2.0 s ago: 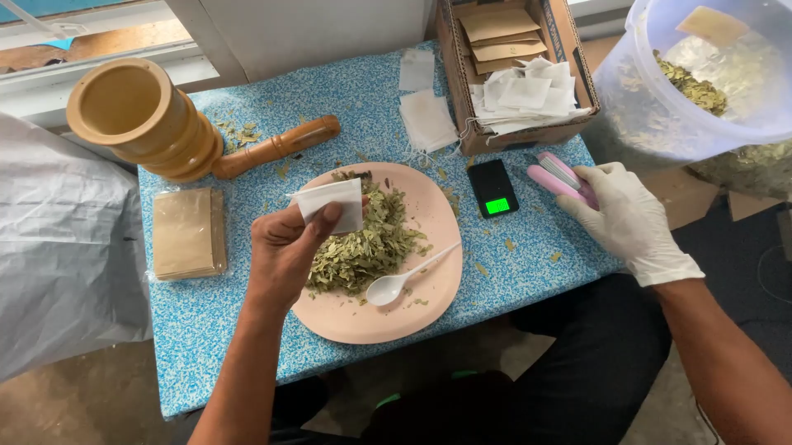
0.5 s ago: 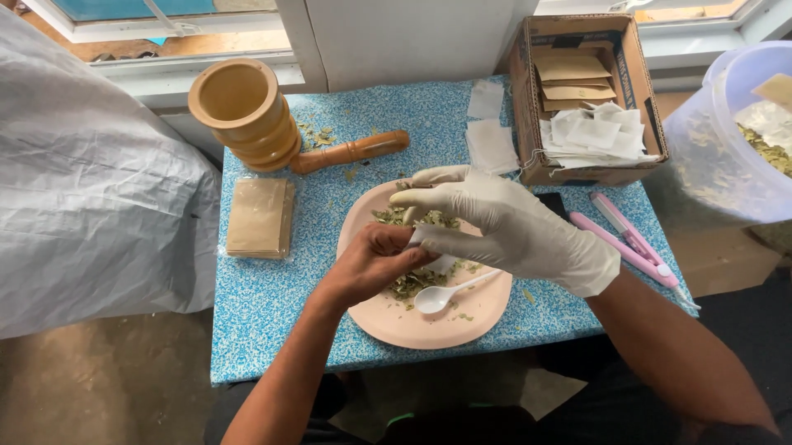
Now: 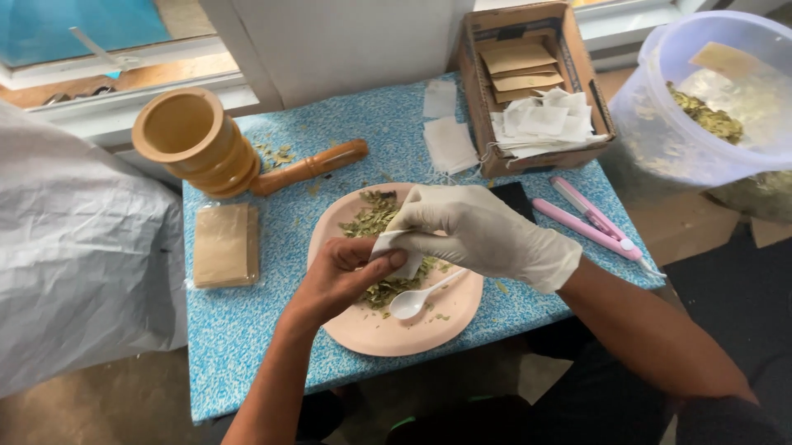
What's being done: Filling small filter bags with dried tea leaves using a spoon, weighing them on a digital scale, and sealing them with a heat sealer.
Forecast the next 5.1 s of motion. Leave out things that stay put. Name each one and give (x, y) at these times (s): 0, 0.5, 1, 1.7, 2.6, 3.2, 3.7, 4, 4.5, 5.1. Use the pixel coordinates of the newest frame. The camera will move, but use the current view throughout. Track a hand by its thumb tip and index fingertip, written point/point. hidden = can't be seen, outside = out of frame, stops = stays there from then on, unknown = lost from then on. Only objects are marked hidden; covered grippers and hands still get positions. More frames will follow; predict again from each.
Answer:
white filled tea bag: (396, 253) (545, 72) (542, 94) (538, 124) stops
white filter tea bag: (450, 145) (450, 145) (450, 145) (442, 143) (398, 251) (399, 242) (389, 244) (391, 234) (395, 237) (391, 221)
left hand: (401, 261)/(412, 253) (348, 224)/(356, 193) (320, 209)/(330, 186) (309, 207)/(317, 182) (394, 261)/(391, 232) (393, 235)/(395, 224) (383, 231)/(387, 221) (410, 264)/(392, 194) (395, 263)/(389, 196) (373, 238)/(372, 197)
right hand: (395, 241)/(381, 233) (540, 64)/(548, 60) (499, 102)/(507, 101) (457, 148)/(460, 143) (393, 251)/(361, 191) (418, 211)/(410, 196) (403, 251)/(384, 227) (406, 234)/(389, 230) (414, 222)/(402, 226) (414, 237)/(390, 218)

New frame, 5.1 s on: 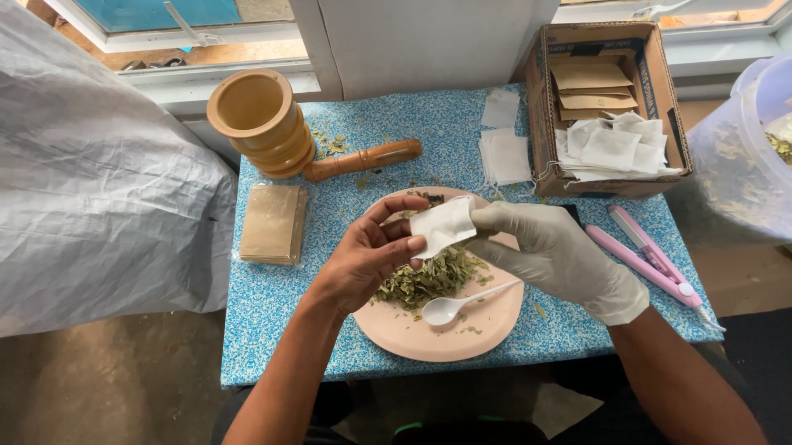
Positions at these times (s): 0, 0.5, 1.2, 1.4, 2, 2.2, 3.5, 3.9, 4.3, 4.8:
white filter tea bag: (443, 227) (452, 241) (440, 247) (436, 248) (387, 216) (392, 218) (395, 239) (398, 248) (408, 258) (412, 262)
white plastic spoon: (459, 303) (459, 303) (459, 303) (459, 303) (454, 303) (451, 300) (478, 252) (479, 252) (484, 247) (485, 247)
left hand: (421, 241)/(424, 199) (440, 261)/(447, 207) (450, 272)/(456, 211) (445, 264)/(450, 206) (393, 234)/(396, 186) (393, 238)/(397, 191) (400, 261)/(379, 243) (403, 267)/(383, 252) (417, 277)/(398, 261) (420, 281)/(398, 270)
right hand: (465, 247)/(445, 224) (462, 246)/(451, 245) (453, 258)/(449, 248) (452, 256)/(442, 238) (477, 308)/(471, 293) (475, 293)/(471, 289) (494, 251)/(503, 254) (503, 249)/(501, 249) (511, 243)/(504, 240) (513, 244)/(504, 240)

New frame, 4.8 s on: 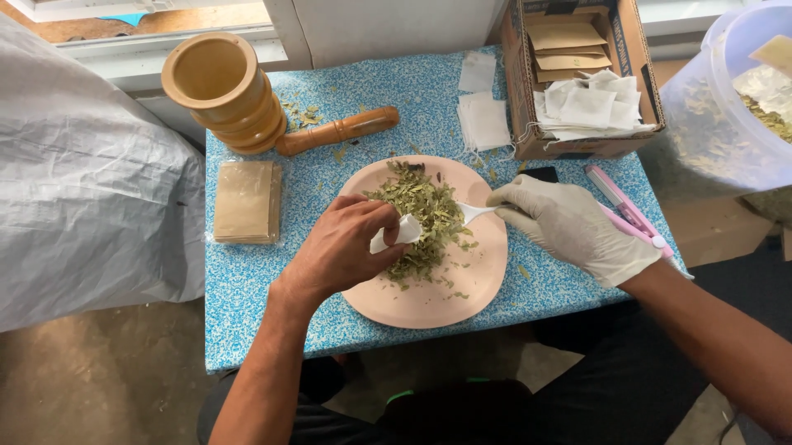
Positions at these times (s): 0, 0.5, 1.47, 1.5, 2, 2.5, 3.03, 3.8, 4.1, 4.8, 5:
white filter tea bag: (397, 231) (404, 235) (410, 216) (410, 216) (410, 215) (409, 214) (386, 190) (391, 194) (399, 201) (417, 213) (382, 190)
white plastic spoon: (470, 211) (473, 206) (461, 189) (461, 188) (458, 185) (453, 185) (480, 207) (456, 228) (466, 213) (472, 174) (475, 185)
left hand: (406, 250)/(383, 240) (409, 255)/(389, 244) (421, 234)/(400, 226) (421, 233)/(400, 225) (418, 233)/(399, 226) (415, 233)/(399, 224) (398, 212)/(377, 208) (396, 218)/(373, 214) (402, 225)/(386, 219) (423, 235)/(400, 231) (390, 217)/(372, 210)
right hand: (497, 208)/(488, 205) (506, 206)/(496, 200) (494, 188)/(489, 187) (494, 188)/(489, 188) (494, 185)/(490, 186) (494, 185)/(486, 186) (511, 209)/(508, 193) (479, 225)/(478, 224) (499, 207)/(490, 206) (511, 177)/(504, 162) (509, 188)/(504, 176)

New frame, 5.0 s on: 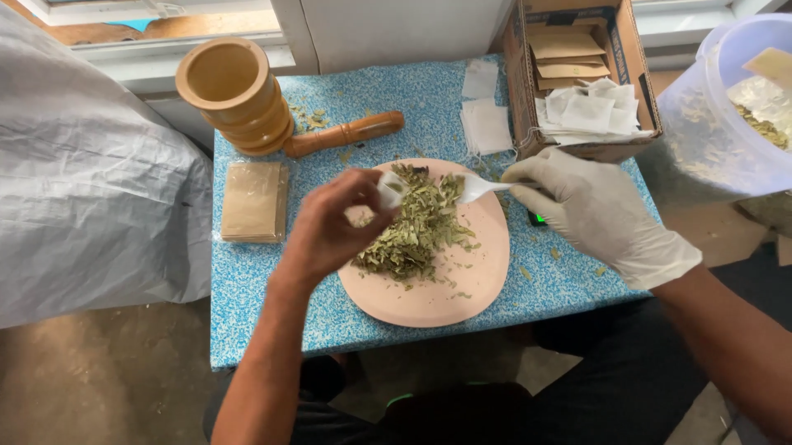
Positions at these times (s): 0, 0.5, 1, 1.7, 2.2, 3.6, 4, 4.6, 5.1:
white filter tea bag: (390, 190) (368, 184) (372, 189) (393, 205) (422, 212) (394, 187) (407, 183) (425, 182) (435, 177)
white plastic spoon: (480, 187) (461, 244) (494, 206) (471, 208) (474, 183) (461, 256) (452, 258) stops
left hand: (398, 217)/(380, 210) (373, 205)/(351, 207) (375, 209)/(353, 209) (395, 230)/(376, 227) (424, 236)/(407, 230) (402, 204)/(379, 209) (415, 199)/(393, 210) (429, 199)/(411, 216) (414, 187)/(407, 163)
right hand: (512, 190)/(508, 179) (490, 239)/(485, 237) (516, 201)/(520, 202) (502, 207)/(496, 202) (512, 185)/(501, 178) (486, 247)/(482, 242) (457, 242)/(464, 230) (440, 197)/(442, 186) (466, 174)/(460, 169)

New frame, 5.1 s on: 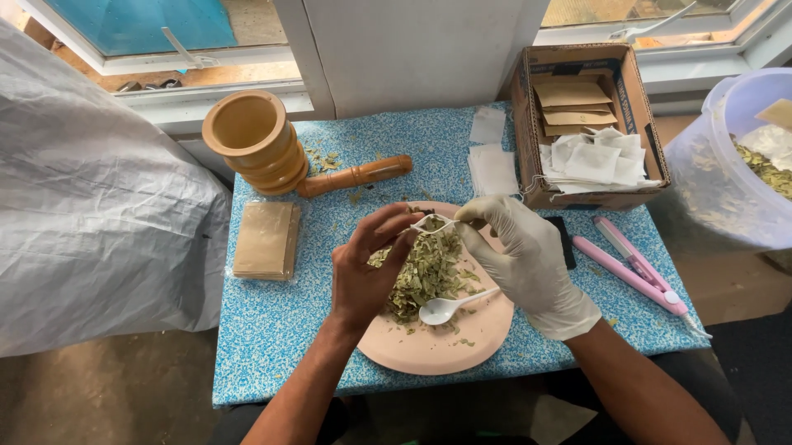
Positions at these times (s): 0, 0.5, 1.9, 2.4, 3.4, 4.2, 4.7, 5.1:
white filter tea bag: (433, 226) (433, 238) (444, 250) (428, 233) (419, 241) (416, 221) (512, 201) (550, 235)
left hand: (413, 235)/(406, 213) (414, 236)/(421, 228) (427, 249)/(431, 237) (400, 227)/(406, 218) (427, 246)/(424, 234) (383, 218)/(400, 205) (388, 223)/(395, 194) (383, 221)/(394, 208)
right hand: (464, 224)/(458, 220) (451, 231)/(433, 221) (459, 223)/(449, 216) (445, 245)/(442, 229) (438, 244)/(436, 236) (436, 244)/(447, 206) (535, 215)/(532, 187) (569, 240)/(562, 223)

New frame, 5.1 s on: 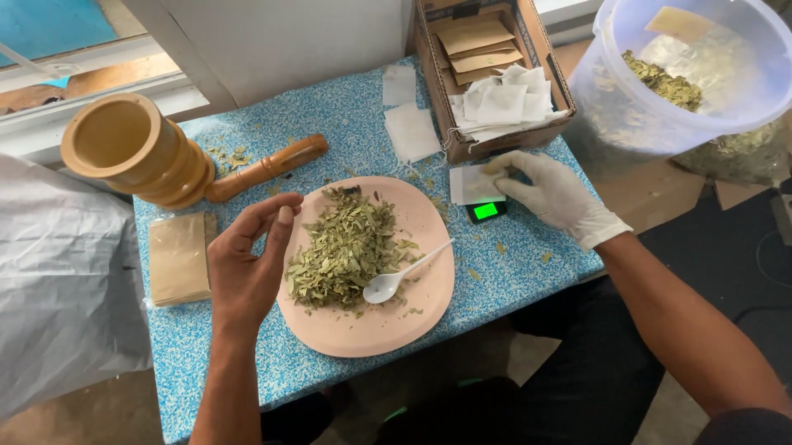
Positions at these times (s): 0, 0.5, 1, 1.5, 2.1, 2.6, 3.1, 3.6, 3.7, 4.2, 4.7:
white filter tea bag: (475, 184) (472, 183) (472, 183) (472, 183) (472, 183) (466, 182) (462, 180) (403, 235) (396, 232) stops
left hand: (288, 210)/(298, 193) (283, 207)/(295, 192) (280, 209)/(291, 192) (274, 209)/(284, 193) (267, 206)/(276, 191) (290, 208)/(301, 193) (316, 218)/(327, 196) (393, 248)/(390, 223) (385, 243)/(382, 227) (394, 246)/(376, 246) (415, 260)/(386, 231)
right hand: (493, 185)/(484, 169) (504, 179)/(491, 164) (538, 204)/(542, 161) (528, 165)/(524, 156) (500, 168)/(497, 157) (482, 187)/(483, 176) (472, 185)/(469, 181) (402, 250)/(400, 244) (411, 232)/(401, 229) (401, 268)/(409, 238) (409, 234)/(404, 231)

